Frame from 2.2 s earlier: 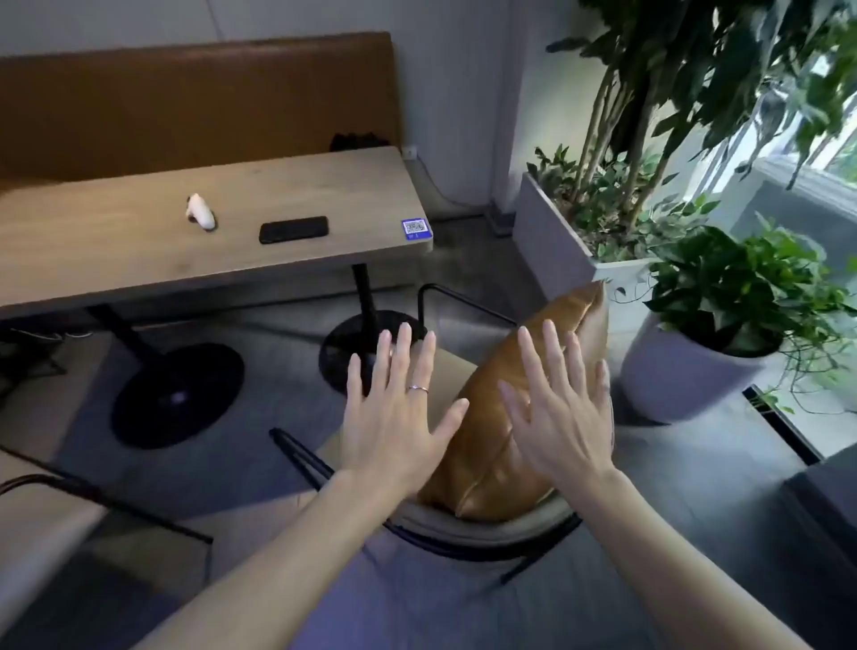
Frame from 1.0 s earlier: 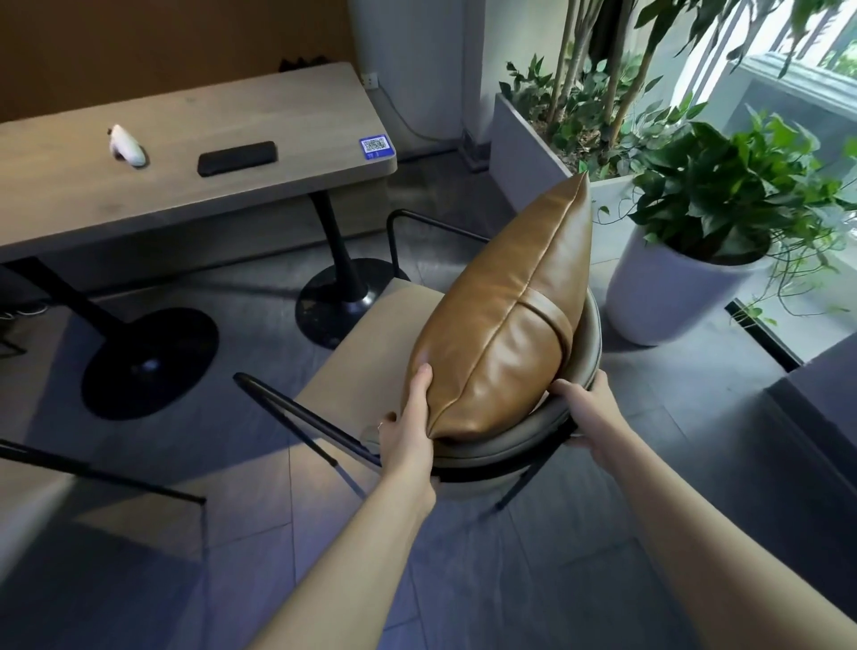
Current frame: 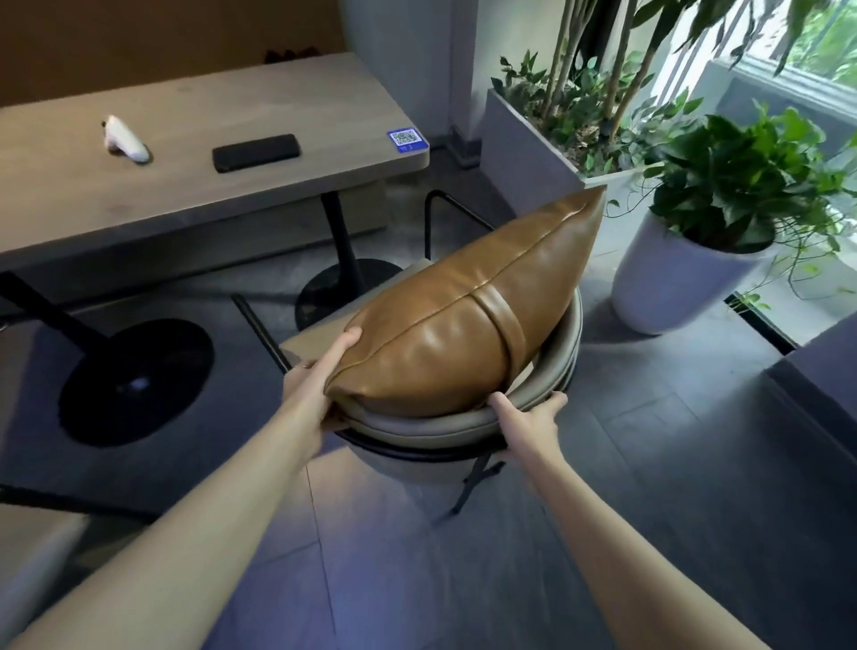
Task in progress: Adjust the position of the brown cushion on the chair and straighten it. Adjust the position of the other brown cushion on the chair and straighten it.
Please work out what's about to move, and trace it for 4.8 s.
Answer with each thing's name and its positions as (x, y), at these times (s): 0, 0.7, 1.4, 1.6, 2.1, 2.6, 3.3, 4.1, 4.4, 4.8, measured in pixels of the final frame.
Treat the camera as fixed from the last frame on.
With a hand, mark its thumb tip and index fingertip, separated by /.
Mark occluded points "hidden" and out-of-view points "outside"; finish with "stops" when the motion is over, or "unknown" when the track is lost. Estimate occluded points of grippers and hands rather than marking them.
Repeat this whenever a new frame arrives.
brown leather cushion: (469, 311) (367, 278) (370, 264) (368, 261) (347, 262) (327, 266) (340, 267) (352, 276) stops
beige chair with black frame: (428, 389) (375, 355) (380, 361) (375, 357) (358, 362) (347, 368) (351, 370) (366, 331) stops
left hand: (368, 328)/(358, 356) (249, 249)/(227, 240) (455, 340)/(455, 239) (451, 341)/(452, 242) (418, 353)/(422, 245) (393, 375)/(398, 262) (421, 358)/(416, 249) (131, 182)/(117, 144) unknown
right hand: (488, 391)/(530, 391) (371, 344)/(437, 359) (473, 290)/(501, 294) (469, 287)/(488, 282) (439, 293)/(474, 284) (432, 298)/(468, 279) (447, 292)/(477, 284) (199, 165)/(238, 124) unknown

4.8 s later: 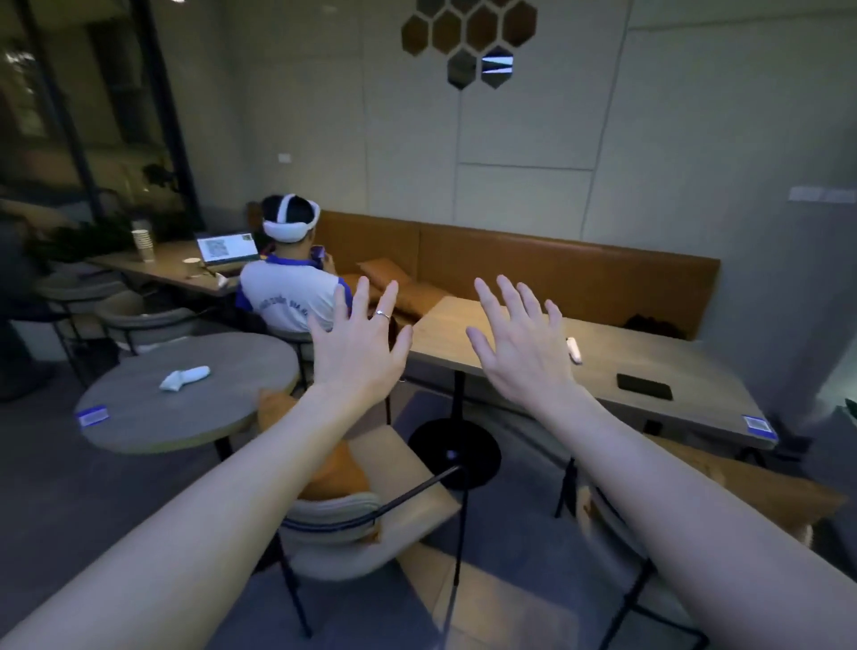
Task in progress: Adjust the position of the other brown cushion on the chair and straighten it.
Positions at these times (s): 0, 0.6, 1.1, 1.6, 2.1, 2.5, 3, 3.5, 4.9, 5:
tan leather cushion: (315, 456) (315, 456) (315, 456) (313, 459) (324, 467) (325, 468) (379, 468) (393, 465) (428, 442) (431, 442)
beige chair with black frame: (368, 503) (368, 503) (368, 503) (368, 503) (383, 531) (386, 530) (409, 529) (419, 522) (438, 500) (442, 500)
left hand: (409, 321)/(391, 277) (327, 327)/(312, 298) (288, 355)/(275, 337) (286, 414)/(270, 401) (294, 413)/(263, 414) (302, 419)/(268, 412) (351, 424)/(310, 421) (352, 415)/(325, 425) (365, 426)/(351, 425) (364, 420)/(353, 421)
right hand: (470, 325)/(482, 283) (374, 322)/(384, 292) (332, 363)/(346, 342) (327, 432)/(357, 436) (339, 496)/(378, 507) (352, 494)/(393, 495) (419, 471)/(449, 472) (418, 484)/(441, 487) (399, 449)/(444, 474) (400, 452)/(444, 475)

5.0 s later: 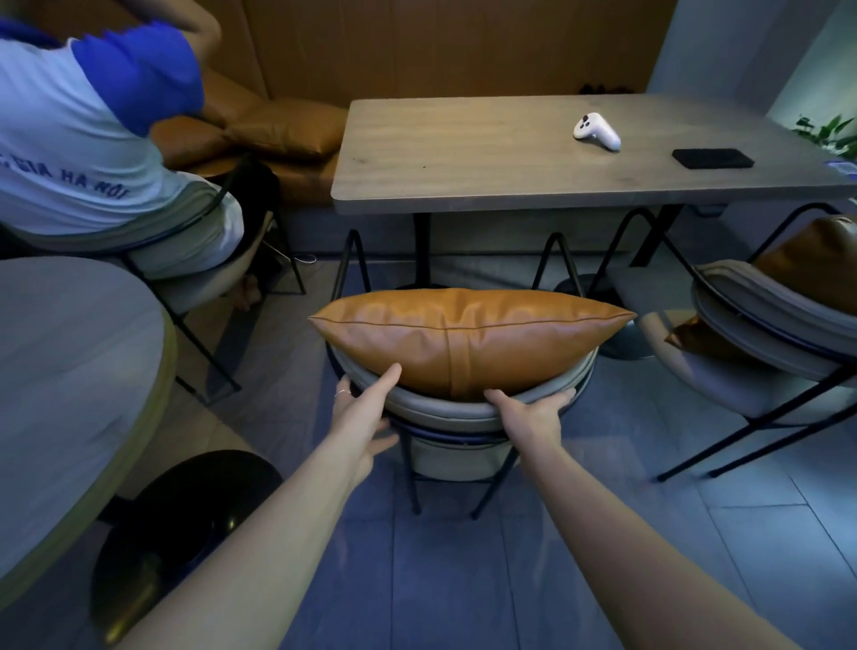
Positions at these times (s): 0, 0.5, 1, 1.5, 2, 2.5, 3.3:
tan leather cushion: (469, 338) (489, 330) (493, 328) (497, 327) (496, 326) (489, 316) (496, 313)
beige chair with black frame: (462, 393) (482, 385) (491, 389) (501, 396) (501, 393) (497, 386) (502, 382)
left hand: (402, 366)/(358, 368) (423, 341)/(385, 351) (379, 364)/(357, 336) (386, 361)/(356, 318) (383, 366)/(352, 320) (377, 350)/(348, 310) (389, 348)/(354, 309)
right hand: (488, 390)/(576, 394) (505, 378)/(588, 376) (398, 406)/(416, 386) (398, 407)/(407, 397) (387, 403)/(406, 395) (384, 388)/(403, 381) (394, 381)/(408, 382)

